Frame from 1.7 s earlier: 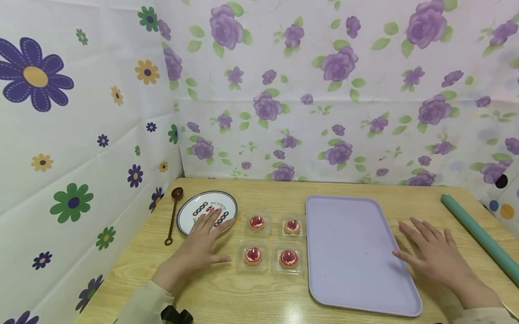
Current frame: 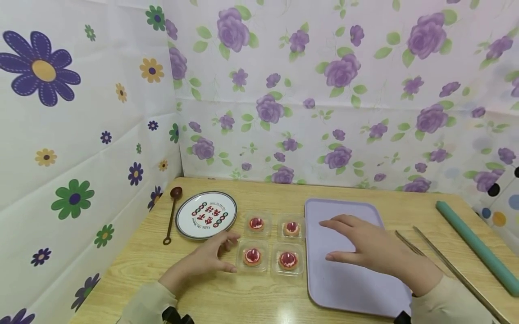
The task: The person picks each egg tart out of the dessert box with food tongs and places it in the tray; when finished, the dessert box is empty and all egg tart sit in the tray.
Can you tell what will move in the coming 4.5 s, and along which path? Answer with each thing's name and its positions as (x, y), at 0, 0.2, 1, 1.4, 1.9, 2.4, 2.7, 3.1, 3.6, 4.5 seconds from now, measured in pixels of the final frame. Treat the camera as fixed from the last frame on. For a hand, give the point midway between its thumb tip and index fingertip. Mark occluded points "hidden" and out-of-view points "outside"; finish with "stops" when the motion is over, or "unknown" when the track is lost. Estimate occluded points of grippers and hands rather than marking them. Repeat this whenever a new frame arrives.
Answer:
right hand: (318, 237) (306, 239) (259, 246) (247, 246) (240, 249) (240, 249) (240, 251) (240, 253) (241, 252) (243, 250)

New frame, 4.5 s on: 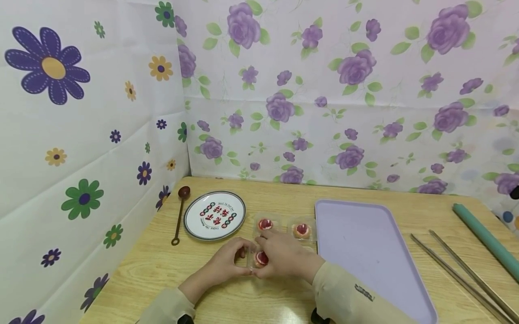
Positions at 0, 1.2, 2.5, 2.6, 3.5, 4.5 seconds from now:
clear plastic dessert box lid: (261, 257) (261, 257) (273, 246) (275, 244) (268, 251) (273, 261)
left hand: (252, 258) (253, 259) (249, 254) (248, 253) (257, 248) (266, 258)
right hand: (252, 252) (253, 253) (260, 243) (262, 241) (274, 248) (281, 253)

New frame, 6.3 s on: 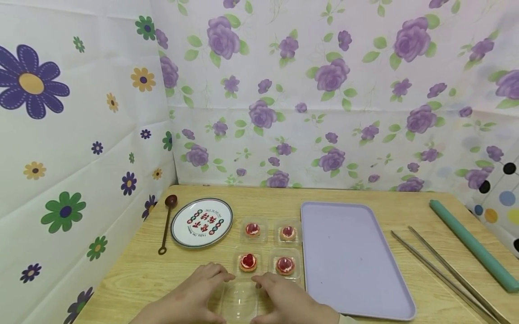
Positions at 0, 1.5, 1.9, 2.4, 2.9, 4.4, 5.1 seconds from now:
left hand: (230, 296) (233, 264) (253, 256) (264, 256) (267, 259) stops
right hand: (249, 295) (259, 278) (266, 263) (276, 254) (273, 260) (269, 258) (269, 254)

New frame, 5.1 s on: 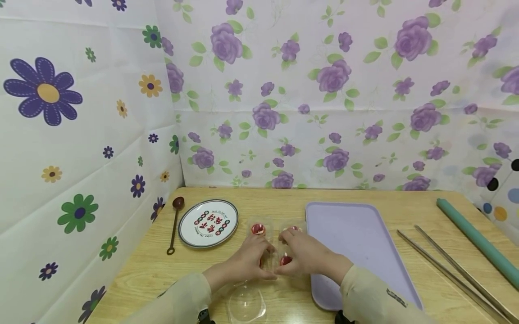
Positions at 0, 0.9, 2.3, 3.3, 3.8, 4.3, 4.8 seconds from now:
clear plastic dessert box lid: (288, 260) (288, 258) (291, 254) (297, 274) (296, 285) (294, 294) (292, 301)
left hand: (273, 261) (273, 260) (276, 255) (286, 272) (286, 280) (283, 288) (281, 295)
right hand: (274, 253) (279, 252) (296, 249) (303, 267) (303, 272) (301, 285) (298, 295)

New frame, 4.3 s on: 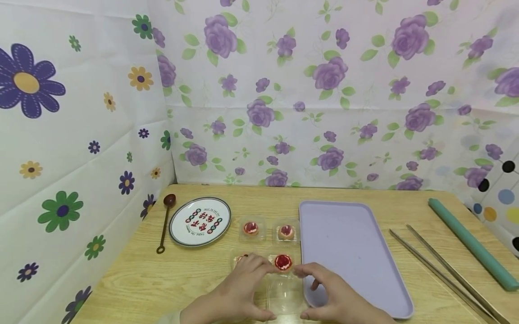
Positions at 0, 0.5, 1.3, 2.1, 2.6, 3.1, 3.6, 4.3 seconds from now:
left hand: (275, 288) (273, 296) (272, 295) (251, 254) (242, 230) (240, 223) (241, 225) (241, 228)
right hand: (293, 286) (290, 295) (291, 295) (289, 271) (274, 242) (259, 226) (247, 220) (244, 225)

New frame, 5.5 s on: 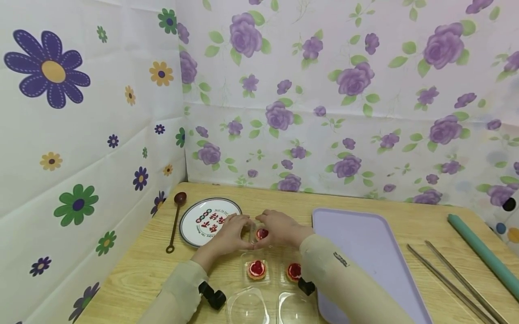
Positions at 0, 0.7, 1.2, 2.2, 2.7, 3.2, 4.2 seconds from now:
clear plastic dessert box lid: (262, 233) (262, 234) (261, 234) (262, 233) (262, 231) (263, 227) (280, 217)
right hand: (252, 230) (253, 232) (254, 232) (254, 234) (253, 233) (254, 227) (268, 216)

